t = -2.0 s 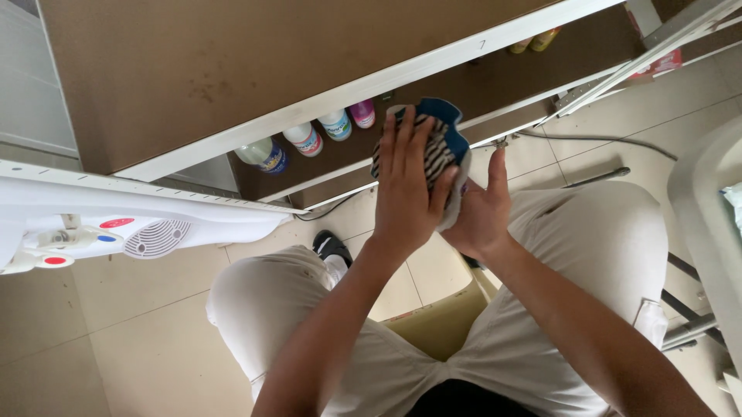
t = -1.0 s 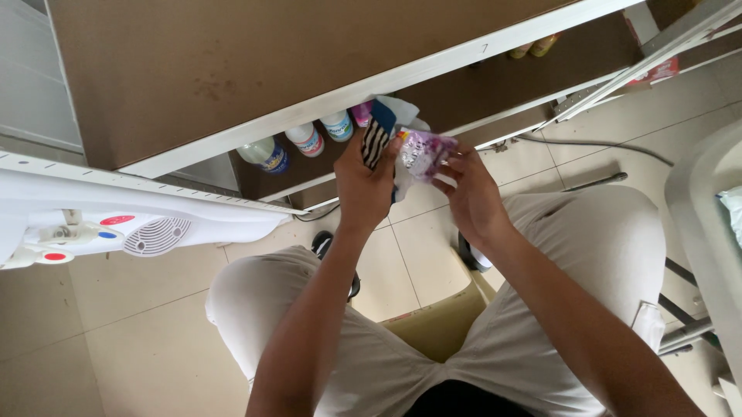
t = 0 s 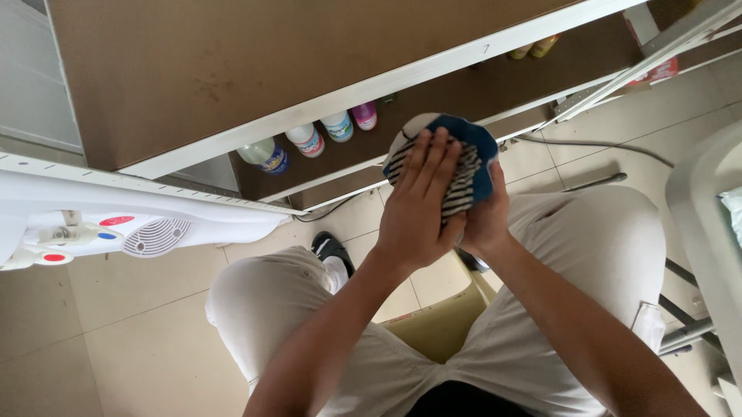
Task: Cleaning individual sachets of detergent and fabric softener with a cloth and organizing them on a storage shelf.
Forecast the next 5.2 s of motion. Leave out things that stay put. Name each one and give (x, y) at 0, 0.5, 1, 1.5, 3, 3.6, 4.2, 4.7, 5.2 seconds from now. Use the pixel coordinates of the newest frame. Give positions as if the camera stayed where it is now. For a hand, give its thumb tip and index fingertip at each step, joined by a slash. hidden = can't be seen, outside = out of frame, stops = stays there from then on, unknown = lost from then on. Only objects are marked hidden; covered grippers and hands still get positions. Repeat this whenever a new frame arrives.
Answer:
blue and striped cloth: (446, 164) (450, 172) (435, 161) (443, 174) (452, 193) (464, 212) (452, 198) stops
purple sachet with barcode: (459, 160) (461, 177) (463, 196) (485, 182) (463, 150) (455, 157) (466, 152) (476, 152) (475, 153)
left hand: (461, 213)/(457, 145) (463, 215)/(462, 148) (451, 200)/(441, 136) (458, 211)/(448, 146) (467, 237)/(488, 182) (469, 252)/(501, 201) (464, 241)/(489, 192) (454, 242)/(483, 201) (451, 246)/(475, 197)
right hand: (503, 153)/(451, 142) (521, 141)/(449, 132) (525, 143)/(434, 140) (536, 138)/(437, 131) (535, 136)/(429, 130) (535, 137)/(431, 130) (542, 135)/(436, 124) (545, 131)/(458, 111) (529, 145)/(477, 117)

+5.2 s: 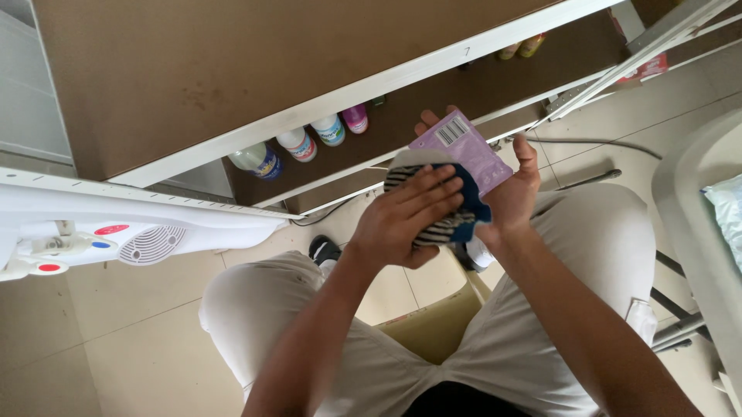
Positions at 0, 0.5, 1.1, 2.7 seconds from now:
blue and striped cloth: (436, 199) (437, 200) (426, 174) (413, 201)
purple sachet with barcode: (464, 153) (464, 154) (461, 179) (463, 184)
left hand: (440, 246)/(463, 196) (442, 250)/(465, 195) (441, 208)/(439, 147) (426, 207)/(418, 214)
right hand: (515, 143)/(465, 118) (516, 150)/(451, 112) (482, 174)/(436, 132) (536, 159)/(452, 149)

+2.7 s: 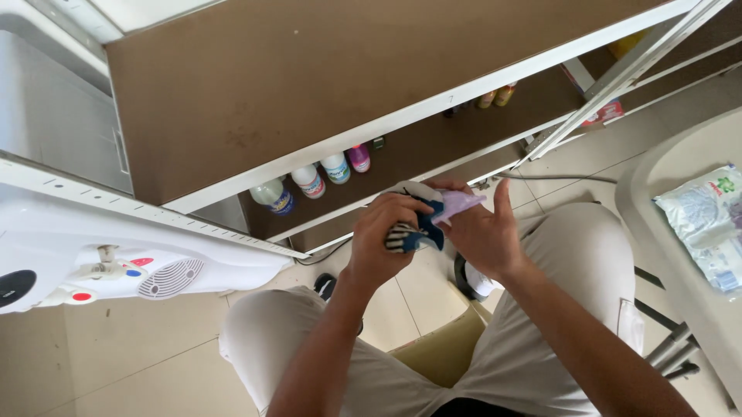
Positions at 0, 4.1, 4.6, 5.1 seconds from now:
blue and striped cloth: (415, 218) hidden hidden (370, 269)
purple sachet with barcode: (456, 204) outside stops
right hand: (514, 182)/(444, 178) outside outside outside

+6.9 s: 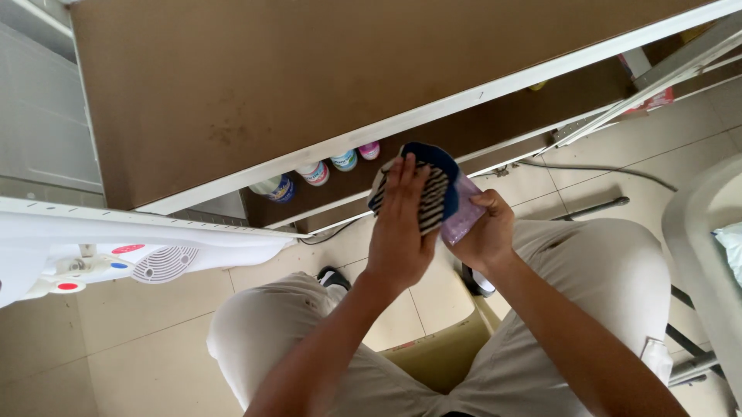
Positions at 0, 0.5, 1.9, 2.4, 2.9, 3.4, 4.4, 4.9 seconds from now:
blue and striped cloth: (417, 188) (433, 203) (419, 200) (426, 201) (446, 222) (447, 224) (455, 220) (442, 212)
purple sachet with barcode: (461, 208) (464, 191) (463, 217) (470, 209) (437, 170) (428, 170) (435, 166) (437, 162)
left hand: (437, 223)/(425, 169) (453, 242)/(443, 179) (447, 238)/(433, 175) (450, 239)/(447, 177) (462, 270)/(476, 210) (462, 272)/(476, 211) (473, 257)/(490, 207) (459, 244)/(472, 196)
right hand: (471, 197)/(449, 177) (480, 194)/(451, 182) (468, 219)/(451, 208) (474, 212)/(453, 199) (513, 177)/(434, 155) (519, 181)/(424, 166) (480, 174)/(443, 175) (496, 160)/(424, 161)

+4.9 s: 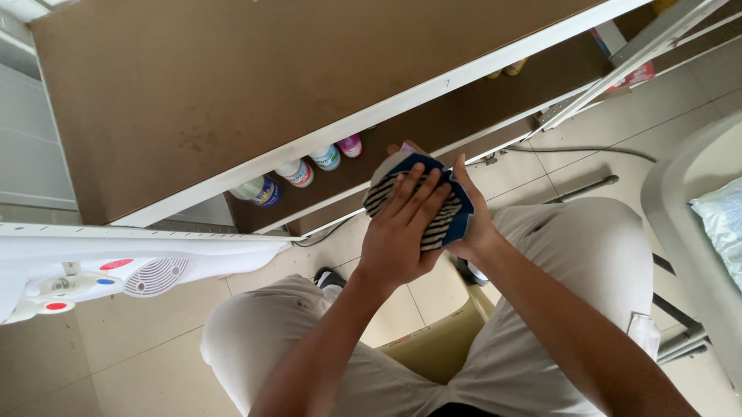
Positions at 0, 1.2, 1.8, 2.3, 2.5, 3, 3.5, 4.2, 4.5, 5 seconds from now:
blue and striped cloth: (421, 200) (404, 187) (434, 214) (435, 237) (433, 231) (443, 229) (422, 209) (441, 229) (397, 192) (407, 193)
purple sachet with barcode: (412, 151) (451, 208) (423, 163) (417, 182) (409, 182) (432, 172) (446, 165) (445, 168) (445, 183) (451, 189)
left hand: (441, 231)/(449, 182) (431, 217)/(421, 161) (453, 249)/(457, 190) (428, 239)/(443, 220) (426, 235)/(444, 217) (436, 255)/(449, 215) (446, 242)/(444, 193) (462, 276)/(469, 218) (418, 220)/(414, 172) (428, 223)/(423, 167)
right hand: (468, 143)/(398, 150) (487, 164)/(415, 169) (468, 152)/(409, 140) (461, 144)/(409, 149) (452, 159)/(403, 153) (467, 151)/(415, 134) (503, 144)/(427, 131) (488, 167)/(437, 150) (485, 159)/(433, 152) (474, 169)/(420, 159)

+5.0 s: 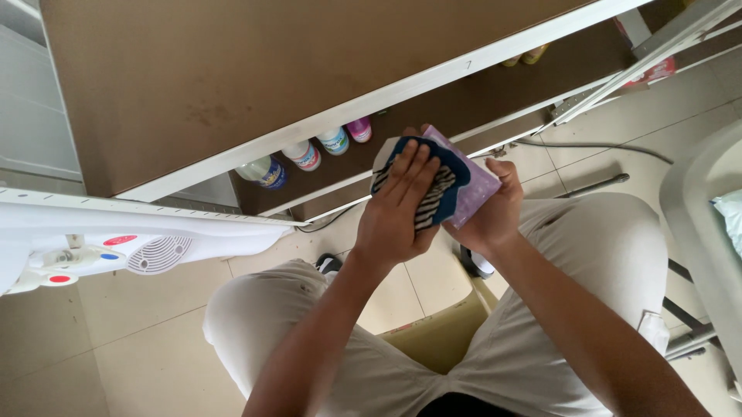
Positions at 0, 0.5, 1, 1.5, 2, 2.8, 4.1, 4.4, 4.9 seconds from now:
blue and striped cloth: (420, 182) (421, 180) (423, 184) (431, 193) (433, 196) (439, 193) (442, 201) (436, 194) (440, 205)
purple sachet with barcode: (466, 180) (463, 194) (443, 166) (425, 141) (451, 155) (431, 138) (425, 144) (430, 147) (439, 152)
left hand: (440, 213)/(438, 156) (442, 212)/(431, 150) (452, 218)/(439, 155) (468, 235)/(462, 169) (464, 238)/(463, 175) (467, 234)/(473, 171) (473, 251)/(485, 189) (473, 243)/(479, 179) (470, 252)/(482, 197)
right hand: (492, 160)/(435, 147) (474, 175)/(439, 160) (470, 183)/(451, 182) (480, 184)/(420, 135) (496, 151)/(423, 125) (496, 131)/(420, 130) (474, 149)/(417, 164) (471, 145)/(415, 137) (479, 143)/(416, 135)

